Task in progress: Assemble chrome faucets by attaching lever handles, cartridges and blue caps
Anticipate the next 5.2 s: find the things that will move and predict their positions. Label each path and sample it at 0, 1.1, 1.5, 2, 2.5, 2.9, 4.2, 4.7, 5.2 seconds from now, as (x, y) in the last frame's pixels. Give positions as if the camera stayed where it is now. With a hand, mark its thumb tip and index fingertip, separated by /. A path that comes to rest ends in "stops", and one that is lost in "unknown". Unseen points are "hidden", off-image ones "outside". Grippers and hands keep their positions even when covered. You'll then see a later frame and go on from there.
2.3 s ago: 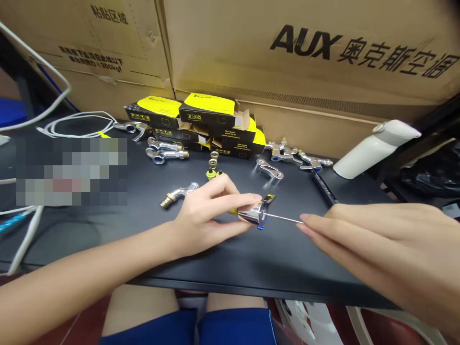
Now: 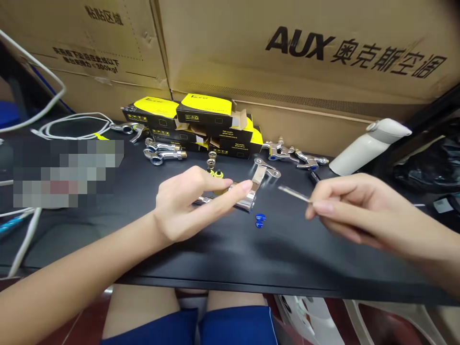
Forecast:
chrome lever handle with fitted cartridge: (249, 195) (260, 206) (264, 217) (264, 226) (260, 230) (258, 229) (278, 191) stops
screwdriver with red and blue handle: (305, 199) (261, 187) stops
small blue cap: hidden hidden hidden (286, 222) (269, 227) (268, 226) hidden hidden hidden
chrome faucet body: (205, 200) (205, 200) (205, 200) (205, 200) (205, 200) (205, 200) hidden (197, 196) (220, 186)
left hand: (232, 199)/(250, 193) (258, 220)/(261, 196) (262, 233)/(267, 206) (262, 243)/(273, 208) (262, 251)/(272, 214) (264, 250)/(274, 214) unknown
right hand: (307, 202)/(306, 217) (266, 222)/(261, 218) (267, 214)/(267, 215) (296, 223)/(292, 225) (285, 226)/(272, 230) (278, 229)/(267, 230) (279, 197)/(275, 178) (279, 196)/(275, 181) (280, 199)/(277, 182)

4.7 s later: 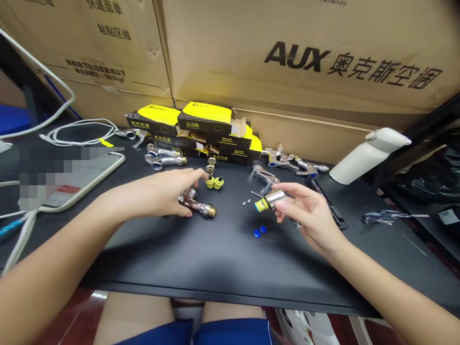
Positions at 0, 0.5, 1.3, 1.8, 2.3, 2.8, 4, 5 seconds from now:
chrome lever handle with fitted cartridge: (274, 199) (276, 201) (276, 218) (284, 227) (277, 212) (276, 215) (270, 225) (266, 218)
chrome faucet body: (194, 202) (215, 194) (241, 214) (247, 221) (243, 216) (243, 212) (241, 215) (238, 211)
left hand: (191, 210)/(207, 187) (217, 200)/(231, 195) (251, 217)/(260, 201) (253, 220)/(263, 206) (252, 212)/(258, 201) (251, 212)/(257, 198) (250, 211)/(258, 201) (249, 204)/(253, 195)
right hand: (275, 205)/(272, 189) (276, 208)/(274, 191) (276, 230)/(275, 207) (285, 213)/(288, 182) (277, 243)/(267, 232) (285, 224)/(277, 215) (266, 240)/(266, 229) (269, 239)/(265, 215)

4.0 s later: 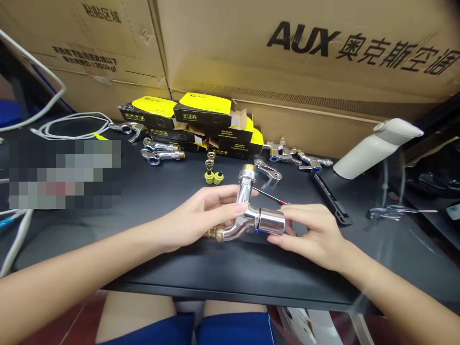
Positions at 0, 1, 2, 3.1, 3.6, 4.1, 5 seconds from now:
chrome lever handle with fitted cartridge: (272, 222) (268, 215) (273, 231) (274, 232) (275, 249) (272, 250) (278, 211)
chrome faucet body: (241, 213) (237, 208) (254, 220) (246, 225) (240, 232) (239, 234) (253, 197)
left hand: (251, 207)/(259, 197) (250, 200)/(254, 190) (250, 241)/(252, 224) (257, 225)/(257, 221) (257, 224)/(257, 224) (259, 220)/(259, 226) (243, 188)/(248, 186)
right hand: (268, 238)/(267, 226) (271, 236)/(267, 212) (280, 237)/(276, 224) (271, 246)/(271, 231) (272, 252)/(265, 257) (267, 255)/(266, 266) (276, 211)/(263, 195)

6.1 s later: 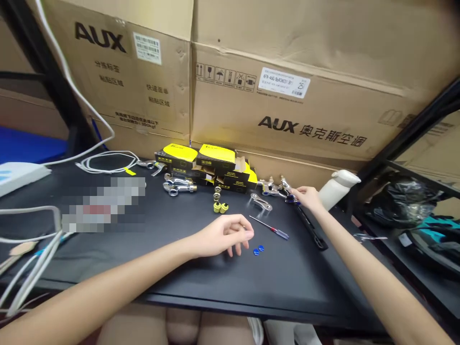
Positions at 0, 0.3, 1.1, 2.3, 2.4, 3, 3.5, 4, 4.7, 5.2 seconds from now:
chrome faucet body: (180, 188) (183, 185) (189, 178) (231, 211) (230, 211) (232, 217) (233, 220) (233, 217) stops
brass hose nozzle: (218, 190) (218, 190) (218, 190) (248, 231) (248, 232) (245, 237) (246, 237) (250, 234) stops
left hand: (254, 234)/(251, 236) (213, 179)/(210, 179) (198, 180)/(197, 180) (239, 204)/(236, 214) (238, 203)/(235, 213) (240, 209)/(235, 220) stops
right hand: (291, 189)/(294, 191) (291, 191)/(291, 192) (232, 191)/(218, 187) (251, 226)/(244, 222) (249, 231)/(244, 221) (248, 242)/(242, 239) (248, 241)/(242, 240) (247, 243)/(244, 231) (249, 244)/(243, 233) (246, 247)/(241, 233)

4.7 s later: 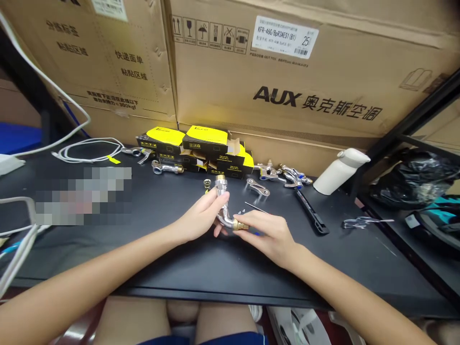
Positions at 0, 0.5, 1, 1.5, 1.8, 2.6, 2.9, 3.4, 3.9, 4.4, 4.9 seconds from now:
chrome faucet body: (223, 203) (223, 205) (222, 202) (225, 206) (225, 207) (222, 224) (208, 185) (175, 169) (165, 196) (171, 201) (171, 201)
brass hose nozzle: (241, 226) (241, 228) (241, 226) (241, 229) (244, 232) (242, 228) (223, 203) (150, 165) (144, 201) (148, 202) (148, 202)
yellow valve cartridge: (216, 195) (216, 195) (216, 195) (216, 195) (216, 195) (216, 195) (216, 195) (216, 195) (216, 195) (216, 195) (230, 201)
left hand: (231, 194)/(225, 207) (233, 196)/(226, 208) (230, 198)/(226, 209) (233, 200)/(228, 212) (232, 205)/(228, 215) (233, 231)/(228, 230) (219, 189)/(216, 187) (174, 180)/(177, 177) (175, 198)/(183, 192) (222, 199)/(220, 185) (233, 208)/(241, 196)
right hand: (240, 234)/(232, 223) (237, 238)/(231, 223) (237, 236)/(231, 223) (236, 236)/(233, 232) (233, 237)/(242, 242) (234, 240)/(237, 228) (241, 218)/(237, 205) (252, 190)/(250, 185) (260, 196)/(263, 192) (261, 201)/(263, 198) (258, 196)/(258, 190)

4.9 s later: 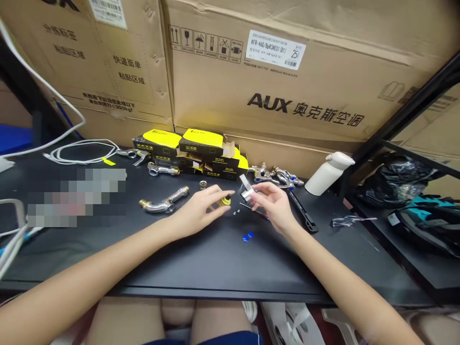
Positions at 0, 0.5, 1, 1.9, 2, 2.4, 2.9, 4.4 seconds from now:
screwdriver with red and blue handle: (259, 212) (259, 212) (259, 212) (259, 212) (259, 212) (259, 212) (259, 212) (289, 205)
chrome lever handle: (247, 189) (224, 207) (219, 202) (234, 230) (234, 230) (232, 226) (234, 224) (237, 234)
yellow valve cartridge: (225, 201) (220, 212) (222, 219) (226, 232) (225, 232) (225, 231) (226, 231) (230, 239)
small silver screw: (238, 211) (238, 211) (239, 212) (243, 225) (243, 225) hidden hidden hidden
left hand: (228, 208)/(236, 196) (235, 220)/(234, 203) (232, 212)/(232, 203) (241, 247)/(251, 230) (242, 247)/(251, 232) (242, 245)/(249, 230) (243, 243)/(246, 234) (244, 256)/(253, 235)
right hand: (251, 196)/(252, 190) (238, 218)/(233, 214) (241, 213)/(239, 210) (250, 233)/(247, 225) (251, 233)/(246, 225) (251, 233)/(241, 230) (248, 232)/(238, 221) (313, 191)/(299, 198)

